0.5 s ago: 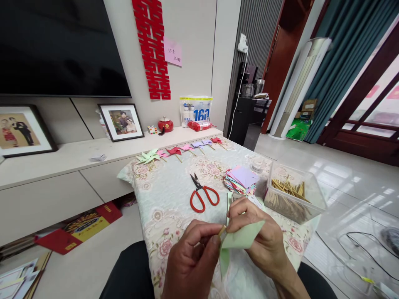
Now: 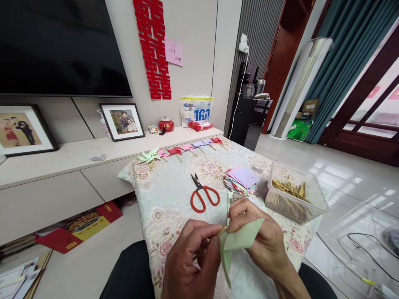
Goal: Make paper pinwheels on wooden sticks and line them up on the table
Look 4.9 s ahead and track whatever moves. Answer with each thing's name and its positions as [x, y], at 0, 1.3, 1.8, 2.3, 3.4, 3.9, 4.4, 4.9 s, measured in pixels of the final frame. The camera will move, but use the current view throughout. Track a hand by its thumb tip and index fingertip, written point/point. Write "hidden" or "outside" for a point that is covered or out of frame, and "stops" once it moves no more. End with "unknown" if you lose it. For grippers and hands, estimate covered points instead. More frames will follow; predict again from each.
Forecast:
light green paper pinwheel: [237, 240] [240, 243] [243, 243] [241, 250] [209, 220] [209, 222] [209, 221] [208, 224]
right hand: [231, 229]/[228, 236] [233, 228]/[228, 235] [234, 227]/[231, 238] [235, 244]/[238, 249] [225, 218]/[215, 206] [225, 213]/[213, 208] [225, 213]/[213, 213] [219, 213]/[220, 218]

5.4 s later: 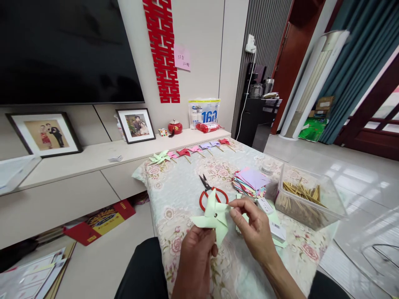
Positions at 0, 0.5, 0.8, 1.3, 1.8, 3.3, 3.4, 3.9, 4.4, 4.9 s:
light green paper pinwheel: [215, 215] [204, 210] [205, 210] [203, 208] [190, 195] [178, 151] [178, 151] [176, 153] [179, 151] [175, 154]
thin wooden stick: hidden [208, 258] [210, 259] [209, 254] [202, 224] [184, 159] [184, 160] [181, 163] [185, 159] [181, 163]
left hand: [220, 229]/[217, 229] [213, 224]/[208, 219] [214, 223]/[210, 219] [211, 222]/[207, 219] [198, 208]/[194, 209] [193, 202]/[200, 197] stops
right hand: [231, 210]/[228, 210] [222, 219]/[215, 212] [223, 218]/[217, 214] [224, 215]/[218, 214] [207, 243]/[210, 251] [184, 166]/[187, 165] [184, 165]/[186, 164] [182, 168]/[185, 169] stops

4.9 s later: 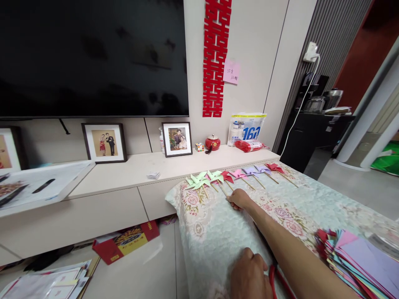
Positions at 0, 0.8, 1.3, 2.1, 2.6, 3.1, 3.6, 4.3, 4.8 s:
purple paper square: [374, 264] [374, 264] [374, 264] [374, 264] [373, 259] [374, 258] [389, 264] [379, 291] outside
right hand: [225, 201]/[228, 201] [227, 200]/[229, 200] outside outside outside/[377, 289] outside/[375, 291] outside/[387, 287] outside outside

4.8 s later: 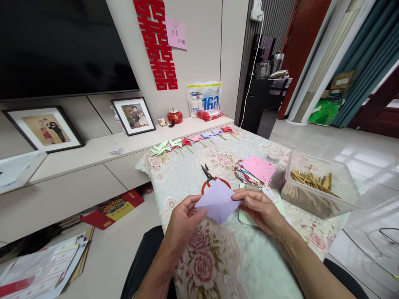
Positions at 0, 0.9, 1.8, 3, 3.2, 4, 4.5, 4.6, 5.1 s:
purple paper square: [218, 201] [213, 237] [212, 241] [207, 236] [207, 236] [204, 235] [208, 235] [208, 236] [211, 241]
left hand: [208, 208]/[206, 198] [203, 253]/[211, 246] [199, 253]/[203, 254] [194, 242]/[196, 226] [199, 249]/[206, 239] [208, 268]/[211, 251] [207, 270]/[210, 250] [205, 266]/[209, 249] [204, 256]/[208, 243]
right hand: [244, 198]/[235, 199] [227, 237]/[220, 238] [223, 236]/[223, 243] [224, 236]/[213, 223] [224, 236]/[211, 225] [220, 249]/[219, 255] [221, 232]/[217, 228] [221, 232]/[218, 226] [220, 232]/[223, 236]

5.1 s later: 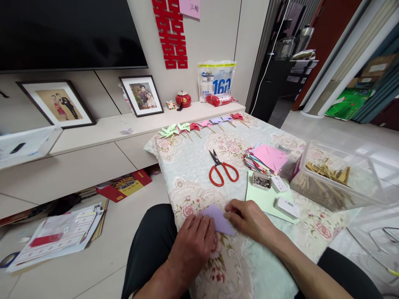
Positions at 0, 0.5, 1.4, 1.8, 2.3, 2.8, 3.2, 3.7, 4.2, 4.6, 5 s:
purple paper square: [218, 219] [212, 215] [225, 217] [226, 222] [227, 223] [221, 207] [220, 211] [220, 216] [219, 216] [219, 214] [216, 214]
left hand: [211, 231]/[215, 221] [200, 215]/[210, 209] [224, 213]/[225, 210] [224, 214]/[225, 210] [225, 212]/[221, 208] [221, 208]/[218, 203] [223, 220]/[219, 200] [214, 216]/[215, 206] [212, 212]/[214, 209] [210, 209]/[213, 208] [211, 217]/[214, 206]
right hand: [227, 212]/[229, 216] [235, 206]/[225, 195] [228, 208]/[225, 206] [232, 208]/[227, 210] [235, 207]/[224, 212] [226, 211]/[222, 193] [227, 207]/[223, 204] [228, 209]/[223, 207] [229, 208]/[221, 208] [230, 210]/[221, 207] [226, 218]/[220, 213]

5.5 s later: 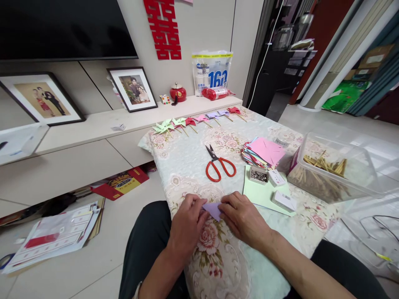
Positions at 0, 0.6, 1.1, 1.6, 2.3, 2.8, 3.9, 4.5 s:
purple paper square: [213, 210] [214, 208] [217, 210] [215, 210] [215, 210] [219, 198] [221, 200] [221, 194]
left hand: [204, 210]/[209, 203] [214, 235]/[223, 219] [216, 235]/[222, 219] [214, 241]/[220, 221] [209, 242]/[213, 221] [210, 221]/[208, 202] unknown
right hand: [223, 213]/[218, 210] [230, 223]/[218, 216] [234, 226]/[223, 214] [231, 224]/[222, 216] [228, 210]/[217, 200] [229, 199]/[222, 192] [238, 192]/[229, 195] [243, 192]/[225, 190]

